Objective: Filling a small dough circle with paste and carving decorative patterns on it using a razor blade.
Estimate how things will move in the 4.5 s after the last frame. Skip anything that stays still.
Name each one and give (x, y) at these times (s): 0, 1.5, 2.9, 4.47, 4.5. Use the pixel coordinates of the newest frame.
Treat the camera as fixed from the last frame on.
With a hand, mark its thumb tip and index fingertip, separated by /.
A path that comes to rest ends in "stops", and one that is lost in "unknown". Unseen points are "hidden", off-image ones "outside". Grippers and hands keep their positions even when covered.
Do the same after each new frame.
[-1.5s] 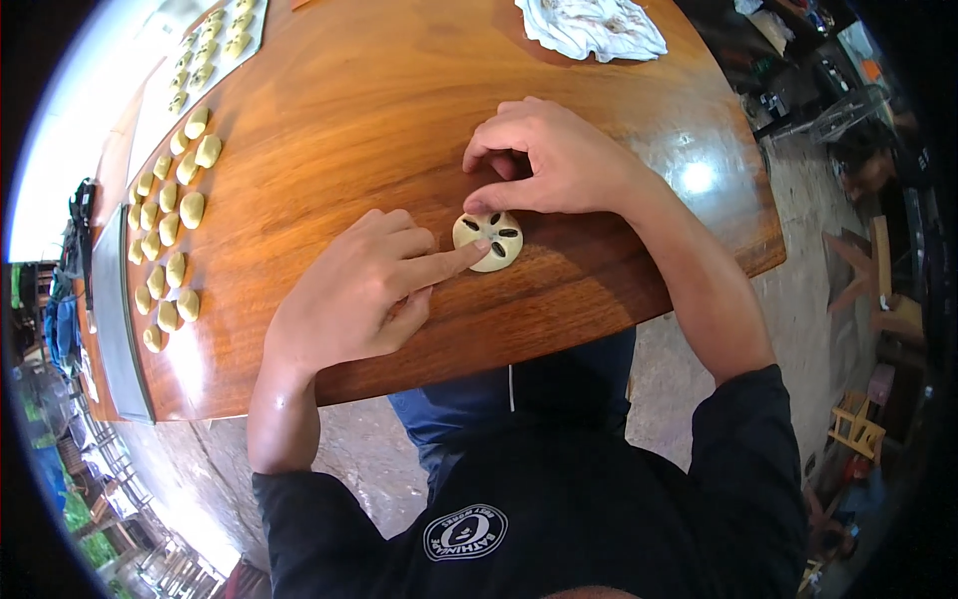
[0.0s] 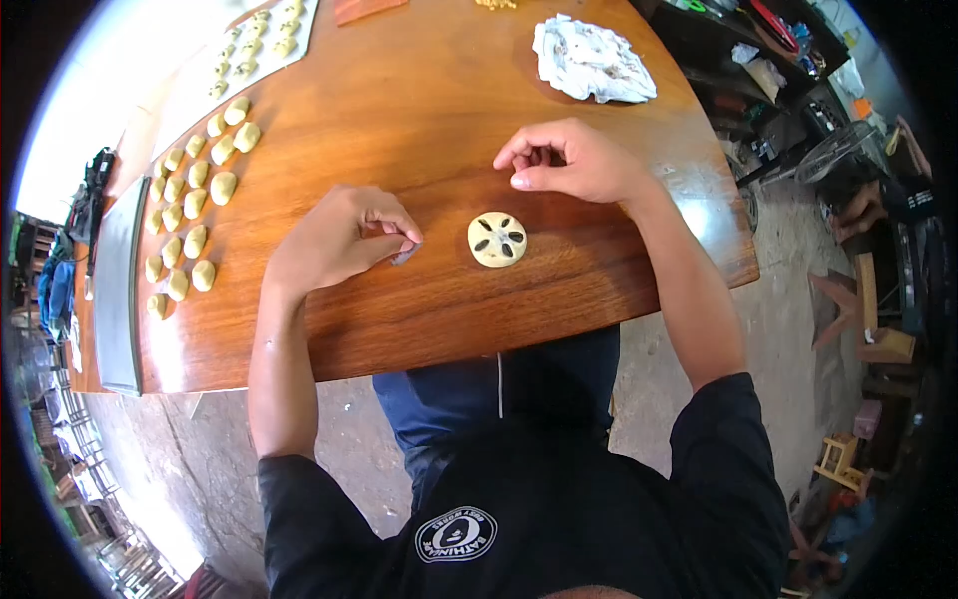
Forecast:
round pastry with petal-shaped cuts: (497, 240) (497, 240) (478, 298) (218, 254) (200, 246)
left hand: (399, 244)/(407, 238) (463, 225)/(442, 200) (447, 303)/(447, 264) (202, 274)/(227, 243) (180, 261)/(204, 233)
right hand: (511, 191)/(498, 172) (509, 266)/(524, 205) (498, 306)/(477, 274) (458, 280)/(454, 235) (478, 284)/(474, 241)

